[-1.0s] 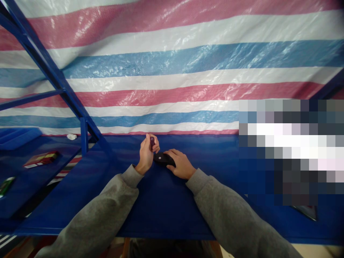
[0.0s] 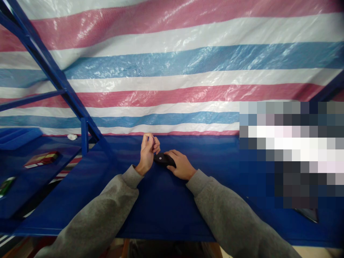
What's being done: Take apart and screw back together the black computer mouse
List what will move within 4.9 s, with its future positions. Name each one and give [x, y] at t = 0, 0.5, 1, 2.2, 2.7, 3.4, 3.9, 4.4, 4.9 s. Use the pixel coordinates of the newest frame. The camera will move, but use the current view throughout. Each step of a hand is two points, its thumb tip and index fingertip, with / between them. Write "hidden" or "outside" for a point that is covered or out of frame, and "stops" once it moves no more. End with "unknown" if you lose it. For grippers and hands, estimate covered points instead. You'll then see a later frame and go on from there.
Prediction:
left hand: [153, 136]/[154, 139] [153, 136]/[154, 139] [152, 136]/[153, 139] [148, 135]/[155, 142] [150, 135]/[156, 143] [152, 136]/[154, 142] [150, 135]/[156, 146] [152, 136]/[152, 143] [151, 135]/[155, 149]

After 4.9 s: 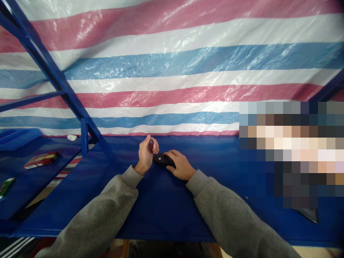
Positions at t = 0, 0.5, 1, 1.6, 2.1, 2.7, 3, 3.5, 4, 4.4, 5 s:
left hand: [150, 135]/[154, 149] [151, 135]/[153, 143] [152, 136]/[154, 142] [151, 136]/[158, 144] [150, 135]/[161, 142] [152, 136]/[154, 141] [152, 134]/[156, 141] [150, 133]/[154, 143] stops

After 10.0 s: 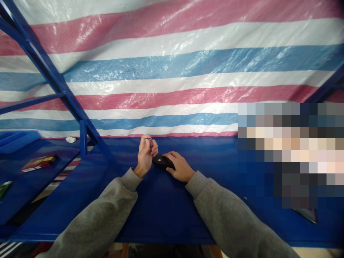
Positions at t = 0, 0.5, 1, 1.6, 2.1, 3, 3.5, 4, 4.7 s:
small purple-handled screwdriver: [151, 145] [151, 145] [150, 144] [148, 142] [145, 162] [147, 176] stops
left hand: [148, 138]/[152, 141] [148, 138]/[153, 141] [146, 137]/[152, 140] [143, 134]/[149, 135] [152, 152]/[151, 146] [151, 155]/[157, 147] [159, 155]/[162, 155] [159, 164]/[161, 155] [159, 157]/[161, 154]
right hand: [167, 169]/[162, 156] [167, 169]/[162, 156] [168, 169]/[162, 156] [167, 169]/[162, 156] [168, 169]/[162, 156] [168, 169]/[163, 156] [167, 167]/[163, 155] [169, 164]/[164, 156] [168, 157]/[165, 154]

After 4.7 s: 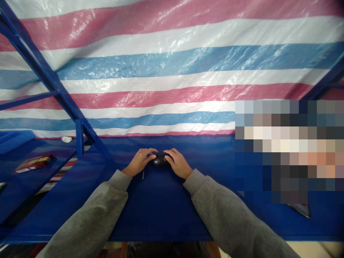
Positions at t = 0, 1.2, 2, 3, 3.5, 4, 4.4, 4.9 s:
small purple-handled screwdriver: [144, 173] [144, 173] [144, 173] [144, 173] [144, 173] [144, 173] [144, 160] [150, 142]
left hand: [156, 156]/[158, 153] [160, 172]/[161, 156] [159, 172]/[161, 157] [159, 167]/[160, 155] [158, 161]/[158, 155] [150, 148]/[150, 148] [145, 148]/[146, 144] [149, 136]/[151, 130]
right hand: [166, 156]/[162, 152] [162, 166]/[162, 157] [167, 162]/[163, 157] [165, 167]/[163, 156] [166, 157]/[164, 153] [164, 168]/[161, 153] stops

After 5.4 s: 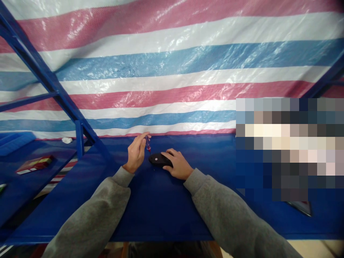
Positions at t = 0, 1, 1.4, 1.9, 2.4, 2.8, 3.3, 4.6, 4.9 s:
left hand: [145, 140]/[149, 133] [152, 146]/[149, 138] [152, 146]/[147, 138] [148, 146]/[148, 137] [146, 145]/[147, 137] [150, 145]/[147, 139] [146, 145]/[148, 139] stops

